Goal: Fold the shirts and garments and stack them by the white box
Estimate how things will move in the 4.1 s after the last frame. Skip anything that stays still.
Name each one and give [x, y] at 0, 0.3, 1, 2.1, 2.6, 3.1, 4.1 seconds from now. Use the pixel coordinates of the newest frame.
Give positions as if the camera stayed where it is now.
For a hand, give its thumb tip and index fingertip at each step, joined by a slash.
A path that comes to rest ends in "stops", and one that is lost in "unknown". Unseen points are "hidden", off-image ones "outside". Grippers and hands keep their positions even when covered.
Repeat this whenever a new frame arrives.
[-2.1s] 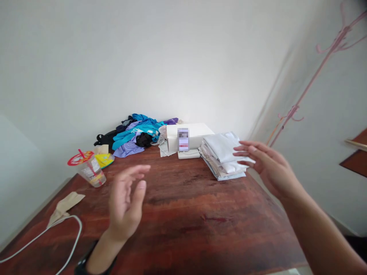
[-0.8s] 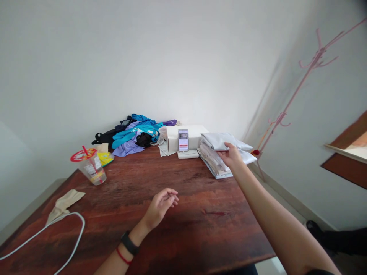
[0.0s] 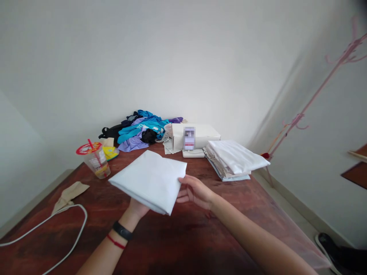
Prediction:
pale blue short-sleeved shirt: [151, 180] [160, 186] [184, 221] hidden [183, 240] [183, 243] [192, 246]
left hand: [143, 178]/[150, 172] [135, 179]/[156, 177] [139, 171]/[160, 169] unknown
right hand: [178, 180]/[175, 179] [191, 180]/[189, 180] [201, 176]/[193, 182] [202, 209]/[192, 232] [181, 224]/[178, 212] [184, 227]/[172, 220] [188, 213]/[180, 206]

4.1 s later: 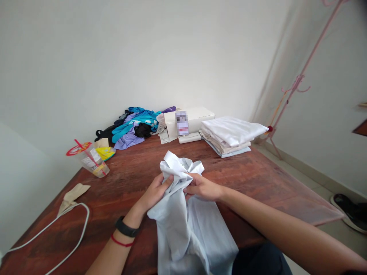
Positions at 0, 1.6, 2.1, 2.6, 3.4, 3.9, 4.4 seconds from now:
pale blue short-sleeved shirt: [186, 220] [180, 213] [180, 224] [176, 239] [175, 241] [170, 229] [160, 222]
left hand: [174, 176]/[177, 177] [143, 172]/[137, 176] [124, 199]/[123, 201] [54, 238]/[61, 234] [174, 203]/[169, 187] [169, 185]/[167, 173] [164, 172]/[163, 162]
right hand: [181, 191]/[175, 187] [205, 147]/[207, 152] [208, 145]/[206, 151] [225, 135]/[223, 139] [218, 137]/[211, 150] [206, 146]/[205, 155] unknown

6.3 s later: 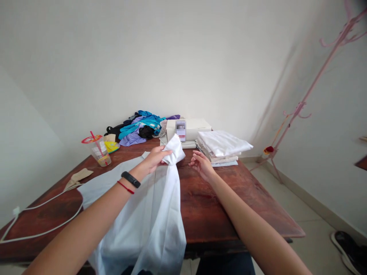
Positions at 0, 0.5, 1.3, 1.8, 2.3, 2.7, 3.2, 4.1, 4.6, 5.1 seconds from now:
pale blue short-sleeved shirt: [143, 210] [131, 208] [128, 210] [136, 204] [132, 206] [129, 207] [127, 210] [125, 204] [121, 212] [122, 201]
left hand: [175, 152]/[173, 152] [97, 184]/[93, 171] [149, 156]/[146, 148] [144, 119]/[143, 122] unknown
right hand: [193, 155]/[194, 152] [175, 173]/[176, 172] [169, 232]/[146, 218] [158, 196]/[156, 186] [155, 210]/[152, 196] [154, 200]/[155, 202] [158, 197]/[156, 194] [156, 158]/[164, 150] [115, 160]/[114, 152] [156, 184]/[151, 183]

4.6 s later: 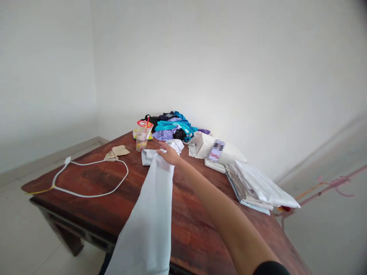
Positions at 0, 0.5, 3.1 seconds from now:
pale blue short-sleeved shirt: [150, 206] [156, 195] [156, 195]
white long-sleeved shirt: [263, 185] [263, 185] [274, 173]
right hand: [159, 151]/[159, 143] [192, 195]/[187, 191] [214, 190]/[215, 184]

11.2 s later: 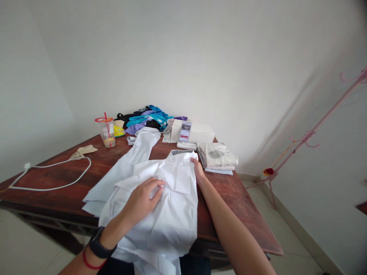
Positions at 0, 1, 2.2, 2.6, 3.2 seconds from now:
white long-sleeved shirt: [163, 206] [160, 199] [165, 197] stops
left hand: [161, 189]/[166, 184] [129, 159]/[132, 152] [158, 162]/[160, 163] [159, 164]/[163, 162] [162, 163]/[163, 166]

